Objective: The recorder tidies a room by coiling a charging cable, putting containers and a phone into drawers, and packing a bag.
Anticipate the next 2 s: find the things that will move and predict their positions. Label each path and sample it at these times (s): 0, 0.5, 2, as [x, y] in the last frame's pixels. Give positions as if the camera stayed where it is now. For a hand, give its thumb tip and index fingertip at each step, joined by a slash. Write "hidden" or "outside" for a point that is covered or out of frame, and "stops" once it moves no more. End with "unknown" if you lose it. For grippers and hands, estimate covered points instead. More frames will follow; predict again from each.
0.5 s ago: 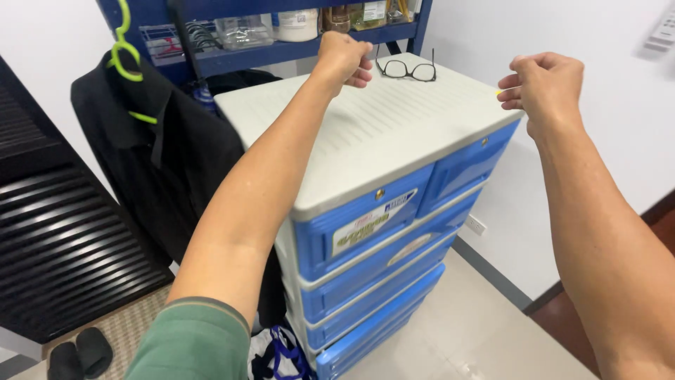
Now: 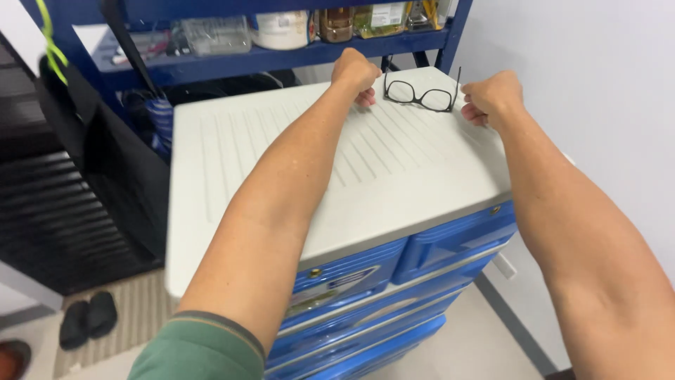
black-framed eyeglasses: [419, 97] [411, 91] outside
left hand: [378, 74]/[371, 85] [362, 95]/[359, 100] outside
right hand: [464, 91]/[468, 102] [434, 72]/[440, 84] outside

